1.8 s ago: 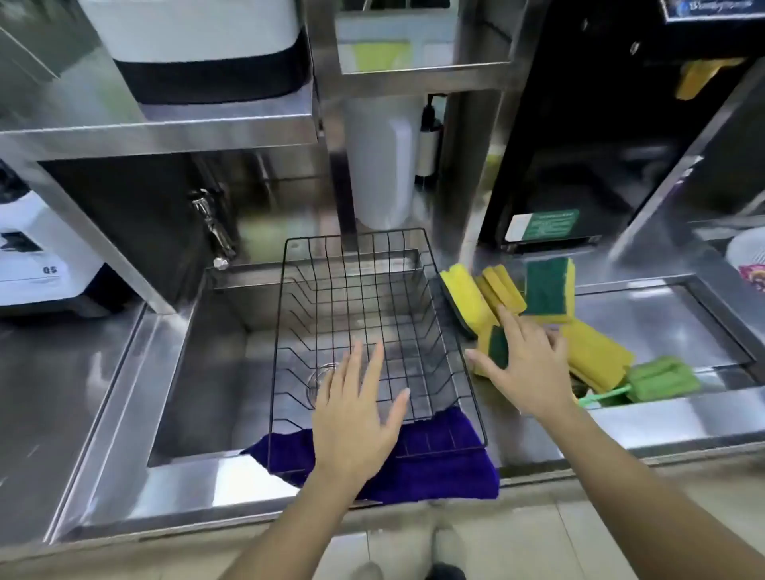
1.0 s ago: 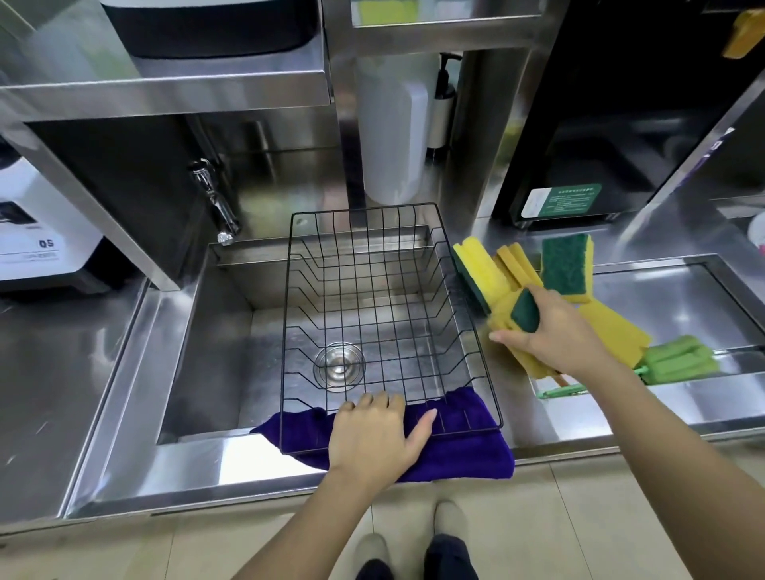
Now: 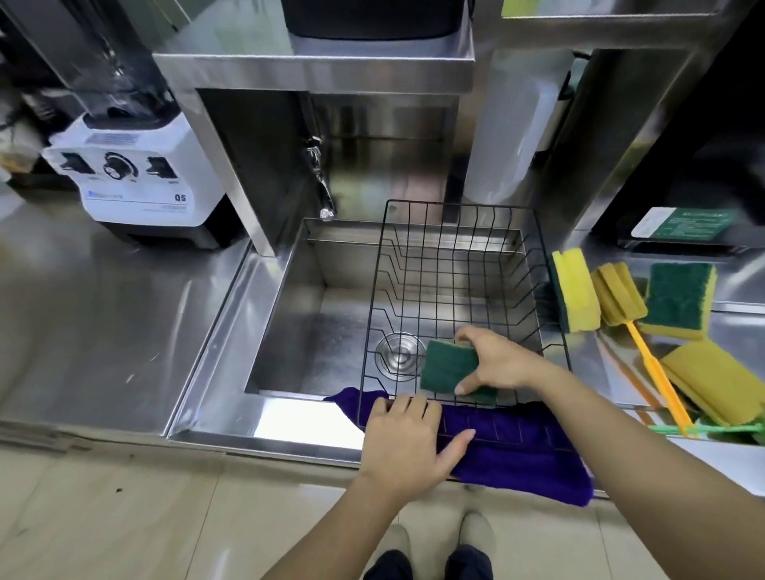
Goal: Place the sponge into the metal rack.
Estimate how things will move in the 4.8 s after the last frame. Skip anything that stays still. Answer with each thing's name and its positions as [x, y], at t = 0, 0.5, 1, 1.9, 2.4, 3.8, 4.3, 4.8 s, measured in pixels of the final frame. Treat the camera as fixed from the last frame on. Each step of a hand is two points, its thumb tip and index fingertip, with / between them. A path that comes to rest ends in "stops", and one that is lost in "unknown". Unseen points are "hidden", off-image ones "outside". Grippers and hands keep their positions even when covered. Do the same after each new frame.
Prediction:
green and yellow sponge: [454, 368] [441, 363] [426, 380] stops
green and yellow sponge: [715, 380] [715, 380] [715, 380] [689, 355] [732, 376] [427, 331] stops
left hand: [464, 423]/[425, 422] [462, 423]/[426, 422] [462, 421]/[427, 422] [580, 450]/[525, 433] [577, 451]/[520, 436] [505, 435]/[449, 412] [503, 436]/[450, 415] [578, 452]/[524, 432]
right hand: [454, 396]/[453, 345] [439, 357]/[448, 343] [425, 367]/[427, 365] [692, 370]/[719, 336] [702, 406]/outside [459, 291]/[454, 314] [433, 326]/[445, 312] [535, 298]/[530, 290]

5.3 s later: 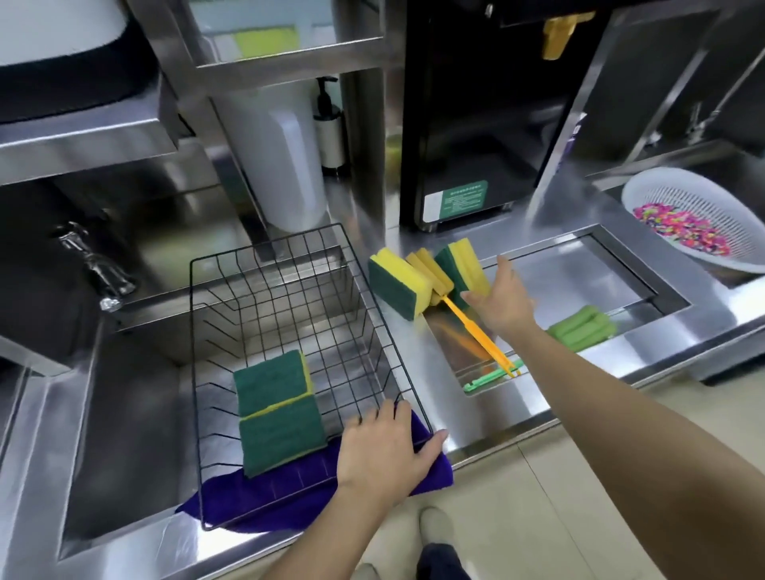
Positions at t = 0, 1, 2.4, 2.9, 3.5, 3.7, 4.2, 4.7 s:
green and yellow sponge: [463, 268] [286, 248] [261, 342] stops
dark green and yellow sponge: [399, 283] [399, 283] [399, 283] [399, 283] [392, 277] [362, 241] [280, 273] [254, 297]
left hand: [447, 434]/[407, 409] [375, 462]/[347, 433] [373, 461]/[344, 432] [375, 462]/[347, 439] [398, 451]/[367, 426] [395, 451]/[367, 426] [392, 444]/[360, 430] [391, 445]/[357, 428]
right hand: [463, 290]/[501, 258] [292, 237]/[320, 228] [293, 319]/[293, 323] [328, 266]/[325, 257] [397, 292]/[420, 260] [368, 252]/[389, 231] [298, 266]/[310, 252] [264, 279]/[277, 276]

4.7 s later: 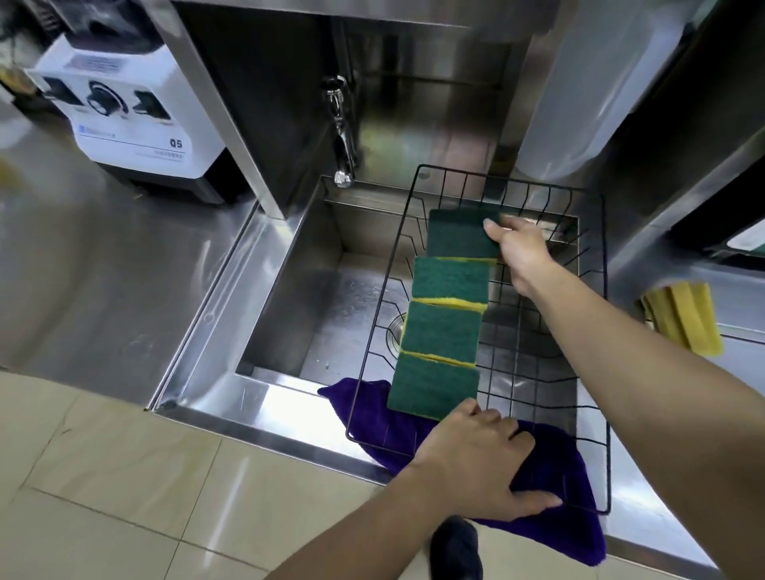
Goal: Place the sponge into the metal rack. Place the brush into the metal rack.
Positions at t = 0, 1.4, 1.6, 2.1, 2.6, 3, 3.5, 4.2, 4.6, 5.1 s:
yellow sponge brush with orange handle: [686, 321] [703, 359] [694, 362] outside [525, 299] [516, 310] [549, 331] stops
left hand: [548, 486]/[508, 433] [560, 499]/[521, 443] [556, 493]/[520, 442] [562, 505]/[518, 444] [557, 497]/[513, 438] [559, 497]/[510, 440] [585, 508]/[550, 453] [613, 519]/[586, 470] [627, 526]/[581, 470] [629, 525]/[587, 465]
right hand: [481, 220]/[490, 220] [666, 380]/[722, 375] [679, 404]/[688, 415] [684, 292]/[677, 311] [508, 327]/[519, 341] [492, 346]/[504, 355] [554, 362]/[550, 353] [702, 491]/[688, 468] [718, 475]/[695, 457] outside

